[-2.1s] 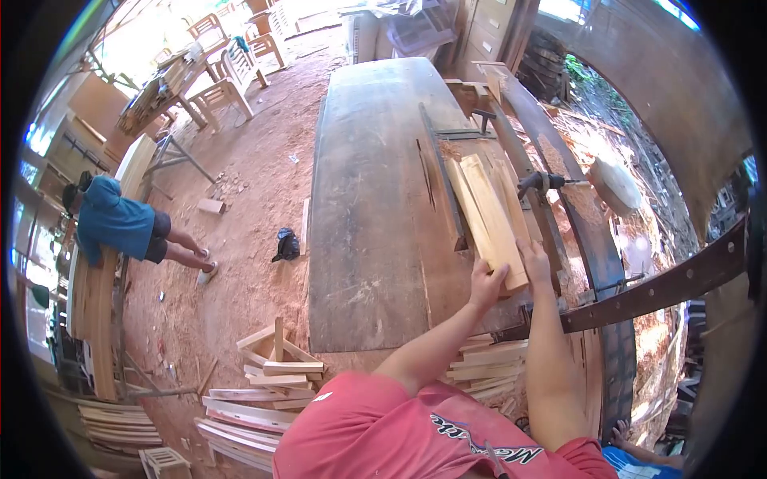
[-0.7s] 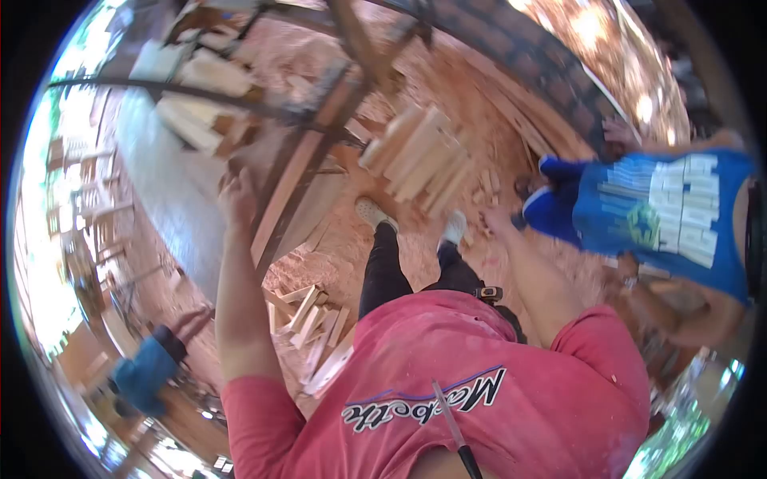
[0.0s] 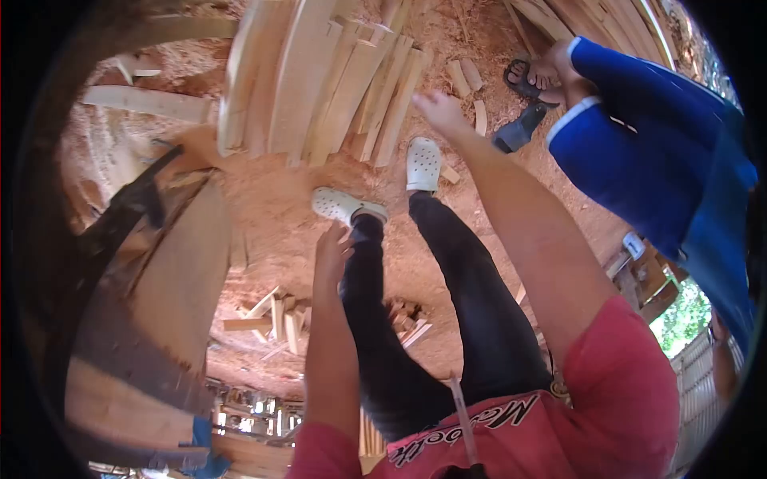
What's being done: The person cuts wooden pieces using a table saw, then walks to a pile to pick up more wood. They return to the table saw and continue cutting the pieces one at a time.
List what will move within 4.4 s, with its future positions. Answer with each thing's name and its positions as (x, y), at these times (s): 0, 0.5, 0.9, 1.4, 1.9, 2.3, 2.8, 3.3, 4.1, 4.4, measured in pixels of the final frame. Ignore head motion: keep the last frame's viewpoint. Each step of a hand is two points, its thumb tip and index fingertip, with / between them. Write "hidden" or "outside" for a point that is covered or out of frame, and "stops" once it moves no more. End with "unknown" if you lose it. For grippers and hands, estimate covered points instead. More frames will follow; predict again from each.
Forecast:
yellowish-brown wooden slat: (383, 86) (383, 86) (373, 100) (366, 107) (371, 117) (381, 153) (365, 426) outside outside outside
light tan wooden slat: (401, 108) (401, 108) (401, 108) (389, 113) (407, 123) (411, 153) hidden hidden hidden hidden
left hand: (329, 228)/(329, 228) (341, 143)/(357, 143) (341, 145)/(353, 150) (337, 156)/(353, 155) (344, 171)/(356, 166) (382, 210)/(380, 207) (418, 425)/(395, 396) outside outside outside
right hand: (412, 96)/(426, 93) (389, 25)/(398, 25) (395, 47)/(401, 34) (383, 68)/(409, 41) (424, 78)/(449, 63) (406, 144)/(401, 146) (383, 369)/(362, 351) outside unknown

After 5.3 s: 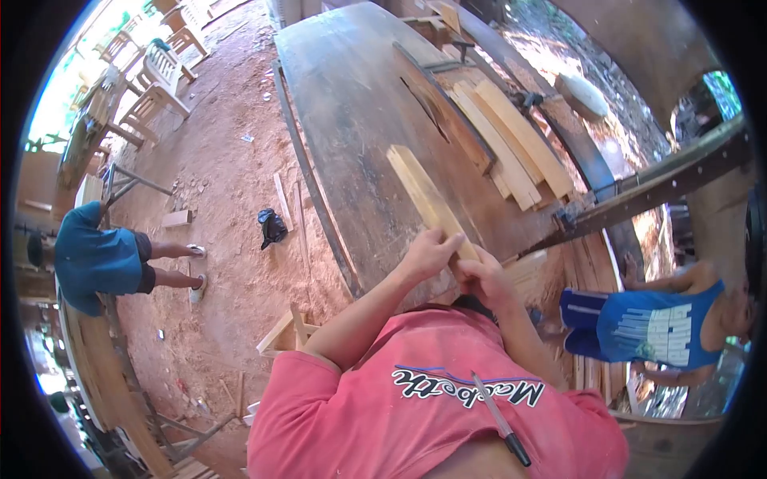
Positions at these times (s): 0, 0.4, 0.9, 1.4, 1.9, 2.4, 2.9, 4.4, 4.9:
yellowish-brown wooden slat: (434, 210) (474, 206) (486, 194) (474, 207) (486, 197) (478, 176) (474, 170) (477, 173) (474, 167)
left hand: (456, 237)/(444, 240) (488, 216)/(468, 209) (459, 197)/(451, 189) (436, 317)/(442, 308) (464, 229)/(454, 216) (485, 182)/(477, 188) (480, 172)/(475, 182) (476, 168)/(474, 175) (478, 171)/(473, 174)
right hand: (462, 262)/(453, 256) (503, 269)/(511, 242) (517, 242)/(513, 221) (510, 269)/(499, 256) (518, 261)/(518, 234) (506, 244)/(510, 214) (501, 233)/(503, 203) (565, 168)/(567, 168) (500, 233)/(504, 202)

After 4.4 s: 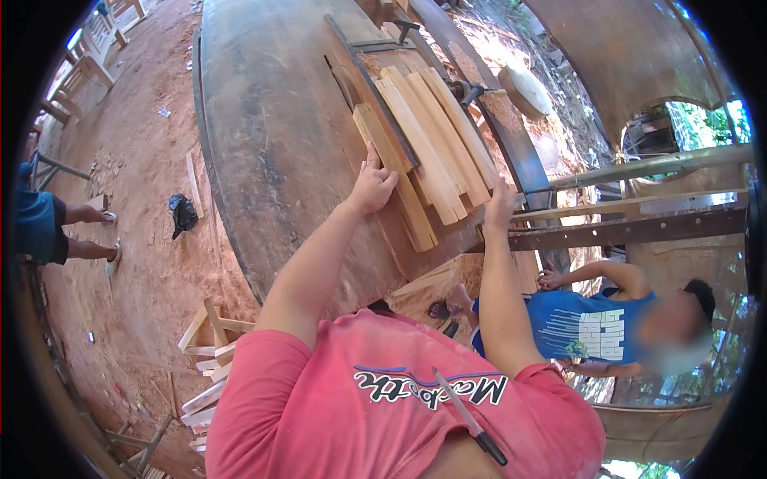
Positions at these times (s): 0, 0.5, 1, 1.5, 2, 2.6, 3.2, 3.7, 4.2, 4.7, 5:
yellowish-brown wooden slat: (395, 176) (392, 171) (389, 164) (387, 163) (401, 120) (381, 59) (404, 154) (450, 177) (404, 198) (399, 189) (393, 177)
left hand: (395, 172)/(393, 178) (397, 175)/(392, 176) (396, 175)/(388, 183) (394, 171)/(388, 181) (387, 138)/(389, 147) (382, 101)/(390, 110) (390, 162)/(386, 156) (451, 212)/(440, 202) (411, 208)/(398, 209) (409, 195)/(400, 201) (403, 183)/(396, 187)
right hand: (499, 180)/(501, 177) (416, 248)/(424, 215) (414, 242)/(419, 210) (413, 239)/(418, 205) (445, 133)/(448, 121) (403, 2)/(413, 8) (443, 198)/(449, 177) (489, 264)/(499, 234) (426, 266)/(442, 241) (424, 265)/(429, 231) (419, 253)/(422, 218)

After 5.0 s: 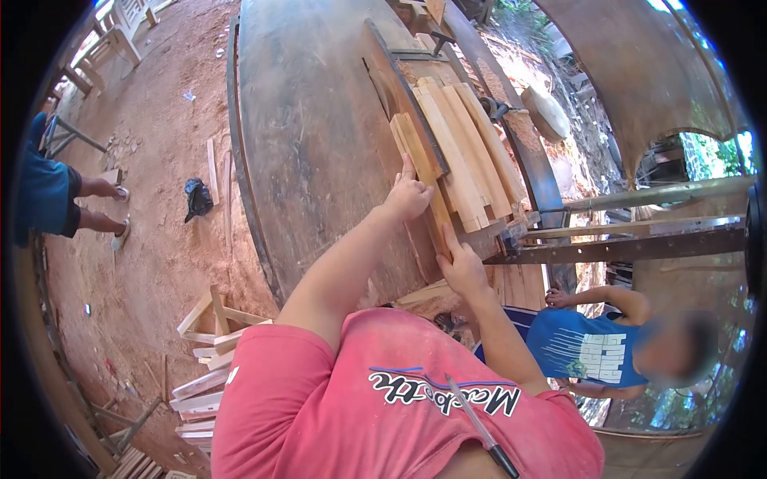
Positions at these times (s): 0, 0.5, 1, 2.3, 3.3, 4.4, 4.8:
yellowish-brown wooden slat: (423, 182) (420, 170) (419, 169) (424, 63) (379, 228) hidden hidden
pale notched wooden slat: (452, 158) (452, 158) (452, 158) (452, 158) (452, 158) (455, 160) (485, 209)
left hand: (431, 189)/(423, 193) (427, 178)/(419, 180) (426, 172)/(420, 174) (422, 101)/(425, 106) (374, 240)/(378, 238) (233, 366)/(236, 371) (293, 249)/(290, 240)
right hand: (441, 257)/(448, 223) (437, 246)/(444, 210) (437, 243)/(443, 207) (448, 13)/(454, 15) (482, 259)/(482, 250) (470, 214)/(486, 202) (517, 266)/(512, 252)

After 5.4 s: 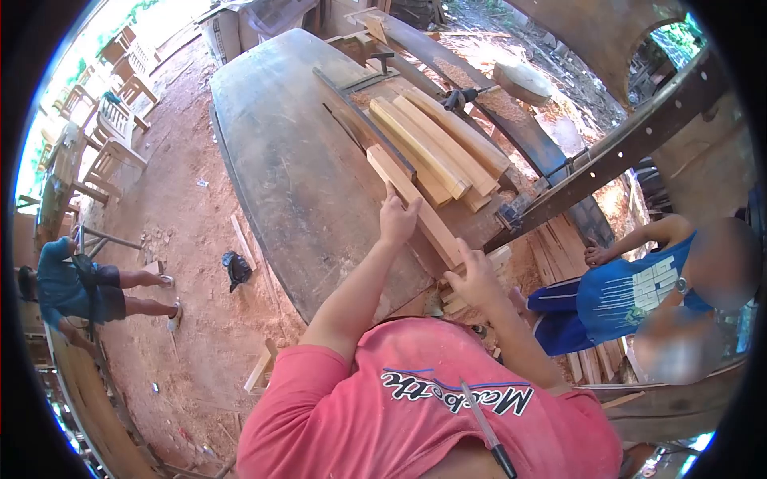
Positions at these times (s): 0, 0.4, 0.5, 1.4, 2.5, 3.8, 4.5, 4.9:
pale notched wooden slat: (416, 206) (410, 196) (406, 191) (397, 179) (376, 101) (423, 176) (409, 195) (402, 184)
left hand: (416, 200)/(398, 195) (411, 196)/(411, 202) (410, 193)/(411, 199) (400, 179)/(400, 184) (374, 129)/(381, 127) (424, 185)/(424, 189) (413, 194)/(409, 201) (406, 184)/(406, 193)
right hand: (454, 268)/(464, 238) (444, 254)/(440, 223) (441, 251)/(438, 219) (428, 236)/(425, 204) (363, 58)/(381, 59) (464, 244)/(477, 209) (443, 253)/(438, 222) (433, 241)/(429, 212)

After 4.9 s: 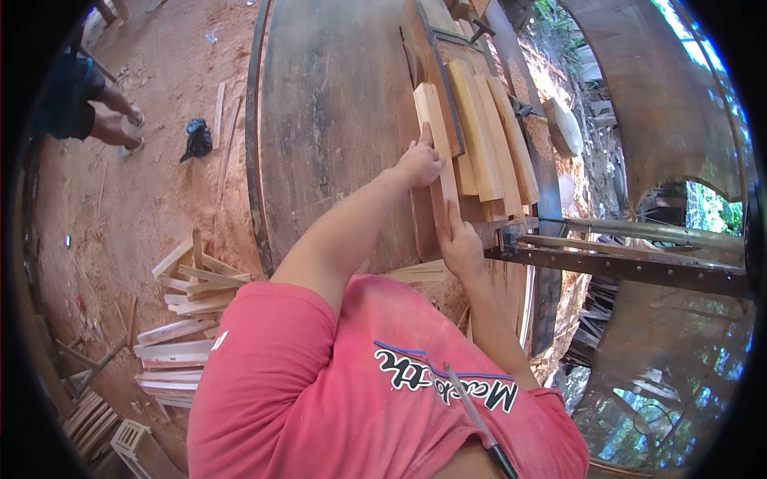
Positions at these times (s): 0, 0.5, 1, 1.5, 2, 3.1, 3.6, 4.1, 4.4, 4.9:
light tan wooden slat: (515, 139) (515, 139) (515, 139) (515, 139) (515, 139) (515, 139) (516, 140) (510, 148) (516, 175) (434, 214)
pale notched wooden slat: (439, 156) (436, 145) (445, 142) (470, 90) (469, 55) (424, 188) (270, 233) (191, 316) hidden hidden
left hand: (444, 159)/(434, 165) (443, 149)/(435, 153) (442, 136)/(440, 139) (451, 96)/(449, 92) (454, 76)/(458, 81) (433, 218)/(415, 211) (295, 257)/(286, 249) (198, 307)/(204, 306) (207, 268)/(201, 268) (411, 198)/(399, 173)
right hand: (442, 229)/(453, 201) (441, 218)/(453, 189) (459, 204)/(469, 178) (518, 86)/(521, 86) (512, 19)/(512, 28) (466, 227)/(472, 215) (509, 166)/(528, 159) (507, 170)/(508, 175) (521, 192)/(508, 197) (453, 244)/(431, 248)

